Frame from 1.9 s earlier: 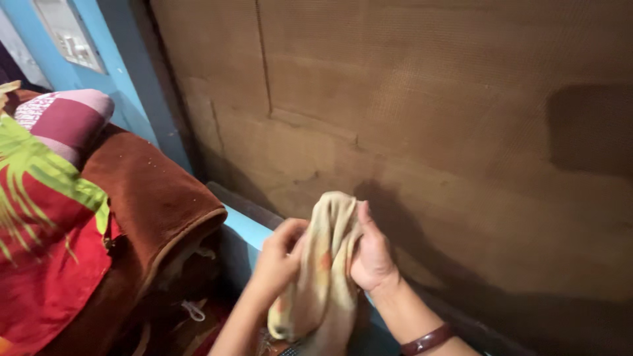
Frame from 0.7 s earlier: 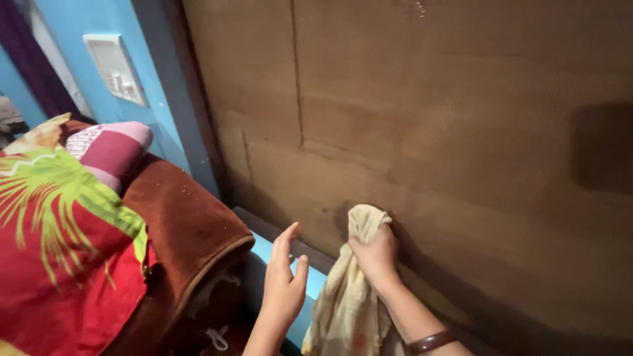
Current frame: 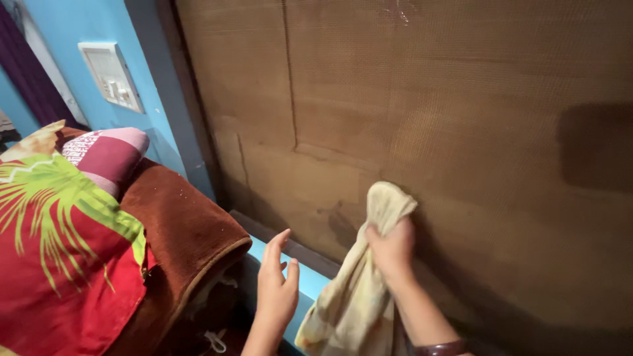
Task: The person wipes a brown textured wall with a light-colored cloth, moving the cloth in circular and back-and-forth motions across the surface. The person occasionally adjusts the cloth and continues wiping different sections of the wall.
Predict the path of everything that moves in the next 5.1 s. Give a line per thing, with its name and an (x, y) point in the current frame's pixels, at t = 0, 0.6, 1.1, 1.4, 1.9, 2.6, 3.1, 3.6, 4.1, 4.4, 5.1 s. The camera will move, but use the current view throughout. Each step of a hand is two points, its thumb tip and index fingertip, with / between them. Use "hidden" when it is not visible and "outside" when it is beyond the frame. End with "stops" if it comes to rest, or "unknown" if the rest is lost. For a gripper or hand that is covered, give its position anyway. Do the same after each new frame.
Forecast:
pale yellow cloth with orange spots: (358, 282) (340, 302) (323, 292) (319, 306) (316, 304) (308, 317) (293, 313) (301, 324) (315, 308) (325, 309) (333, 324)
left hand: (294, 261)/(289, 233) (282, 269)/(278, 246) (281, 266)/(266, 235) (280, 267)/(268, 238) (278, 270)/(266, 241) (268, 276)/(255, 247) (261, 278)/(246, 250) (304, 300)/(298, 300) (304, 248)/(294, 239) (382, 304)/(363, 277) (347, 302)/(346, 279)
right hand: (368, 227)/(383, 206) (341, 255)/(351, 236) (326, 246)/(333, 225) (322, 259)/(329, 237) (323, 255)/(331, 232) (321, 268)/(323, 246) (308, 265)/(303, 250) (310, 266)/(298, 265) (379, 261)/(372, 250) (403, 267)/(397, 260) (392, 286)/(382, 276)

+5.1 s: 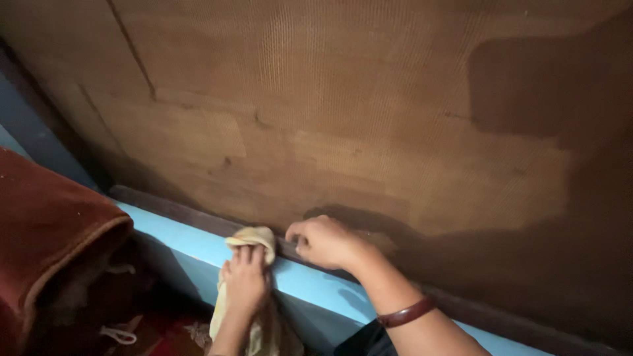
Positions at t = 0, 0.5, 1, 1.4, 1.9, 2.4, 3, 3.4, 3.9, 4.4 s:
pale yellow cloth with orange spots: (251, 295) (253, 304) (255, 304) (254, 293) (256, 281) (261, 287) (271, 302) (260, 333) (327, 317) (376, 322)
left hand: (264, 267)/(259, 244) (257, 269)/(255, 242) (264, 269)/(267, 248) (259, 272)/(262, 251) (273, 259)/(274, 237) (293, 264)/(295, 244) (279, 258)/(287, 250) (253, 283)/(262, 272) (323, 277)/(324, 264) (329, 282)/(320, 263)
right hand: (301, 245)/(290, 237) (308, 252)/(297, 239) (322, 254)/(310, 241) (327, 251)/(317, 239) (331, 250)/(319, 240) (330, 252)/(318, 241) (311, 268)/(296, 232) (282, 296)/(274, 273) (362, 284)/(348, 274) (371, 284)/(366, 261)

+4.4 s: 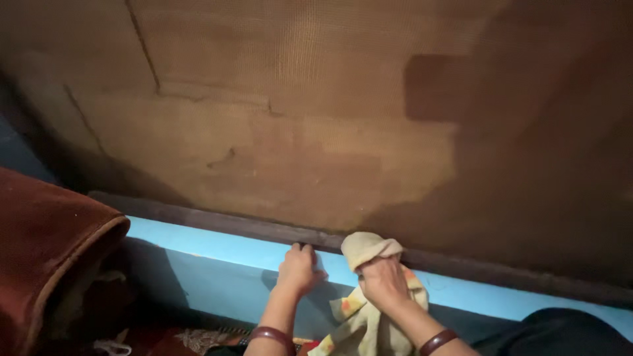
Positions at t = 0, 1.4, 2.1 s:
pale yellow cloth with orange spots: (372, 302) (352, 301) (365, 310)
left hand: (324, 274)/(313, 257) (298, 276)/(289, 258) (298, 277)/(289, 266)
right hand: (363, 269)/(357, 249) (350, 271)/(337, 266) (366, 270)/(352, 256)

